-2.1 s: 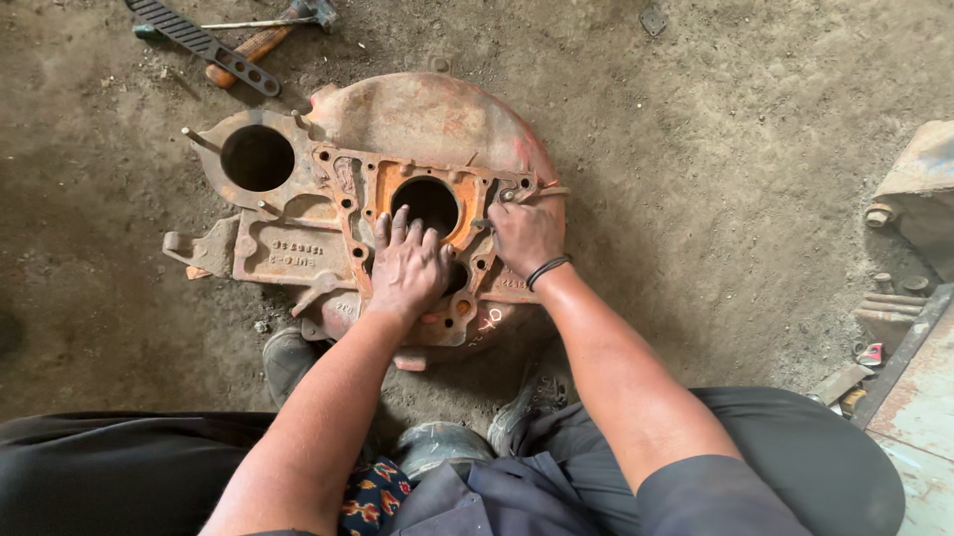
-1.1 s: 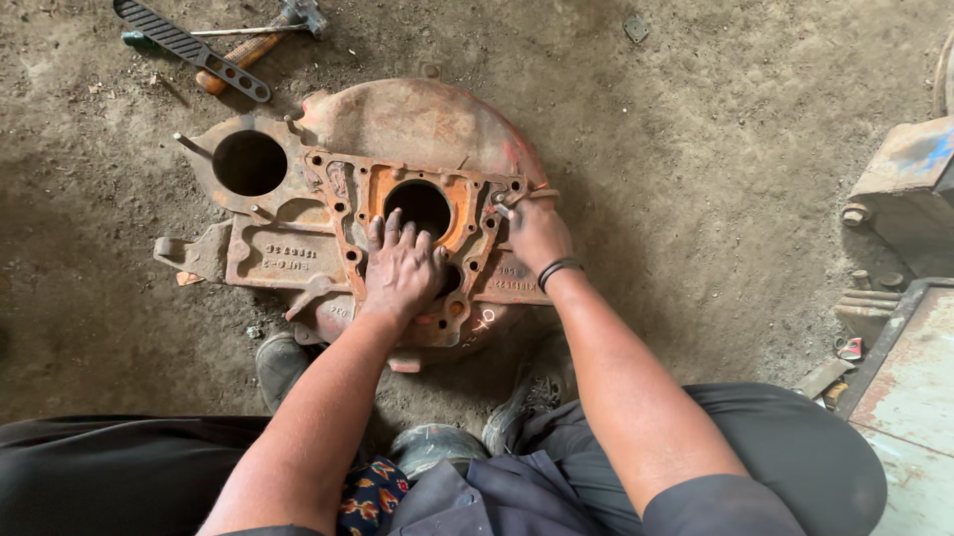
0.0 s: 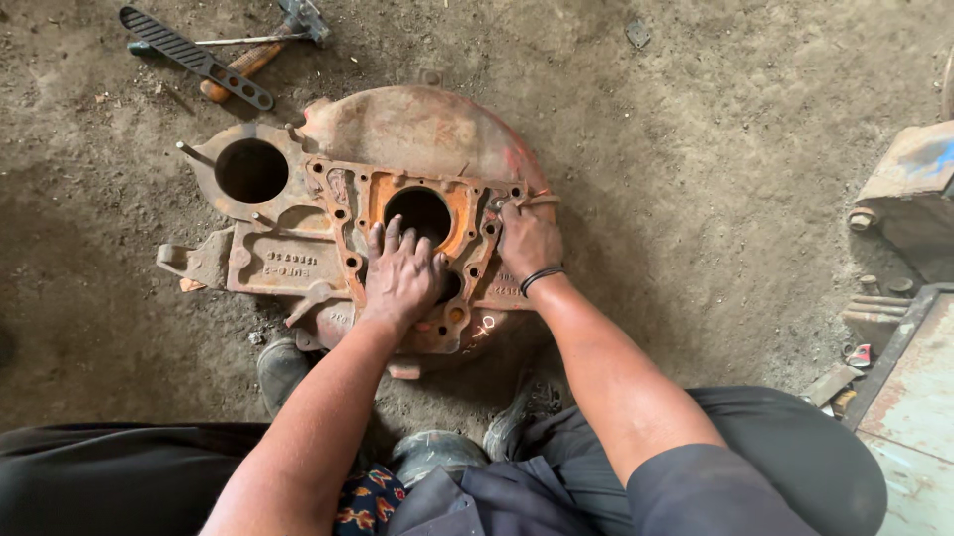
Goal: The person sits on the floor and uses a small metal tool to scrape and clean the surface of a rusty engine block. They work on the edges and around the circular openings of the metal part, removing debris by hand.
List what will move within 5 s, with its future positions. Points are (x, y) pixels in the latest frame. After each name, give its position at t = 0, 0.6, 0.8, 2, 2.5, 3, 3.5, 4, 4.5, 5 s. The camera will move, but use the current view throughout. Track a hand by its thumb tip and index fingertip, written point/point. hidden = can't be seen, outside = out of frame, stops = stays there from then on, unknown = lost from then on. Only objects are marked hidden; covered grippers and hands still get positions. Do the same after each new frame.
right hand: (512, 219)/(508, 207) (514, 224)/(511, 208) (514, 232)/(509, 219) (510, 227)/(510, 225) (514, 223)/(514, 222) (508, 230)/(508, 224) stops

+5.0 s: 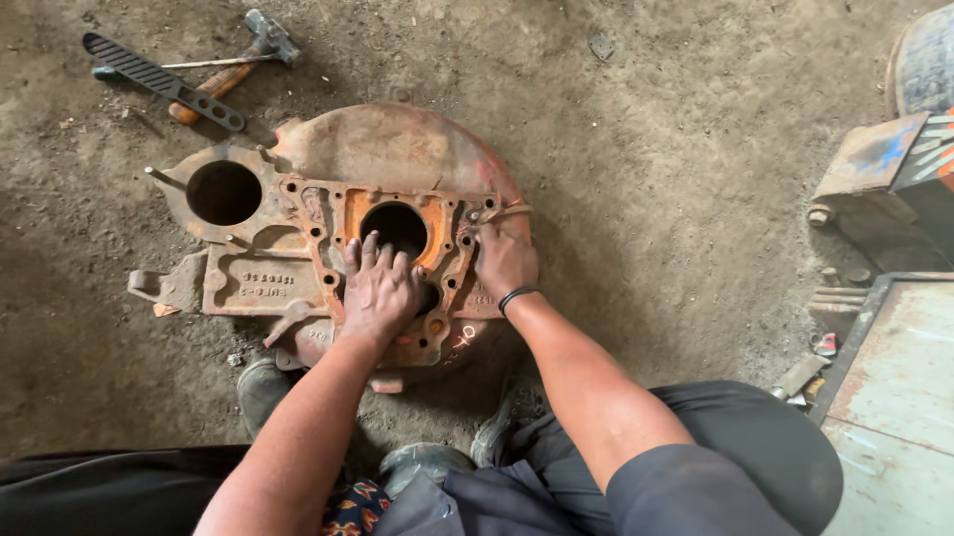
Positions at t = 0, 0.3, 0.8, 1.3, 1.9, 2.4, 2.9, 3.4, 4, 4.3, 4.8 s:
right hand: (486, 243)/(484, 238) (490, 238)/(483, 224) (486, 240)/(480, 227) (483, 248)/(477, 233) (490, 241)/(489, 229) (490, 235)/(486, 225) (498, 237)/(491, 219) (494, 236)/(488, 222) (495, 244)/(496, 241) stops

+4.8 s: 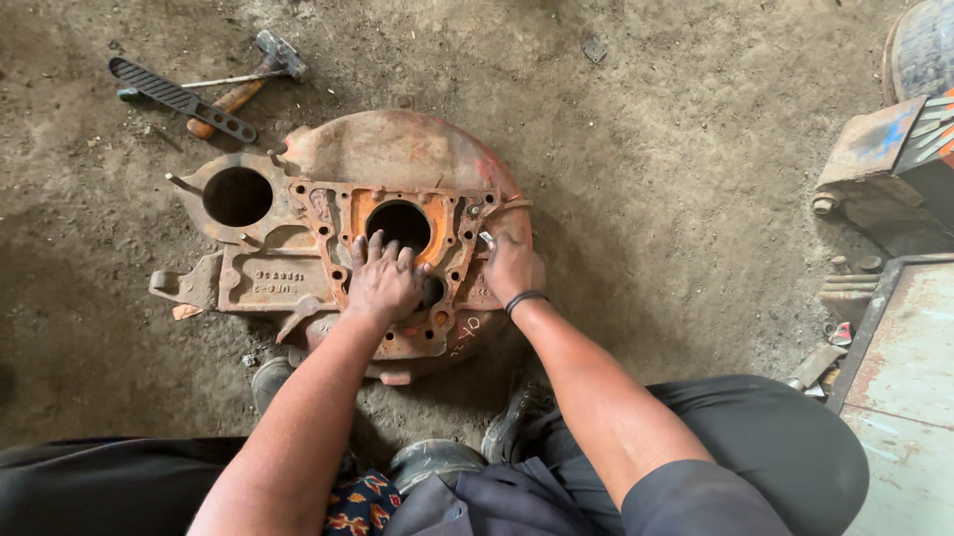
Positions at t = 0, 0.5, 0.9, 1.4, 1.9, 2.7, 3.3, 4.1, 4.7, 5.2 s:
small metal scraper: (487, 240) (483, 249) (483, 251) (478, 249) (483, 244) (485, 246) (476, 257) (523, 239) (473, 262) (501, 249)
right hand: (497, 247)/(499, 247) (491, 254)/(494, 258) (489, 256)/(493, 259) (486, 253)/(488, 257) (471, 252)/(484, 257) (478, 249)/(481, 250) (470, 266)/(477, 272) (512, 238)/(516, 248) (463, 269)/(468, 275) (498, 236)/(503, 248)

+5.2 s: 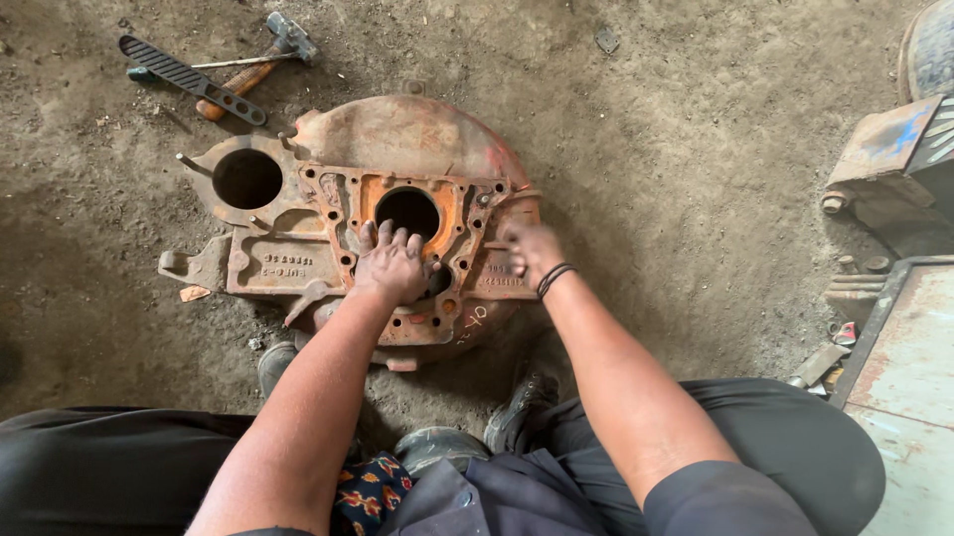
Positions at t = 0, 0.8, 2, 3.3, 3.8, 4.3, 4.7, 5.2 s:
small metal scraper: (510, 237) (481, 255) (509, 229) (470, 245) (464, 258) (495, 239) (467, 247) (481, 235)
right hand: (507, 223)/(512, 236) (467, 263)/(475, 271) (506, 230)/(510, 228) (458, 252)/(475, 251) (469, 262)/(466, 259) (477, 240)/(484, 244) (462, 259)/(466, 242) (474, 243)/(478, 243)

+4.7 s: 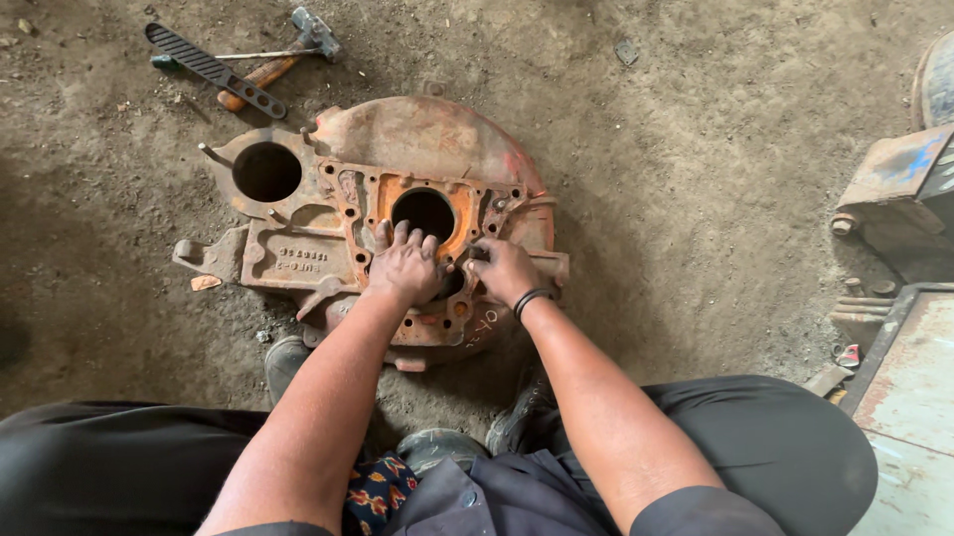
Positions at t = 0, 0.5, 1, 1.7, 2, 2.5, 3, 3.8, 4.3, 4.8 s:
small metal scraper: (477, 253) (490, 242) (507, 248) (485, 271) (484, 275) (484, 280) (486, 275) (487, 273) (479, 280) (485, 275)
left hand: (447, 266)/(429, 240) (450, 266)/(430, 241) (450, 263)/(433, 240) (452, 262)/(433, 236) (459, 271)/(433, 235) (463, 285)/(435, 229) (449, 256)/(430, 227) (438, 314)/(398, 219) (436, 321)/(397, 220) (433, 321)/(397, 218)
right hand: (471, 265)/(475, 248) (483, 250)/(487, 250) (500, 238)/(504, 239) (494, 279)/(496, 274) stops

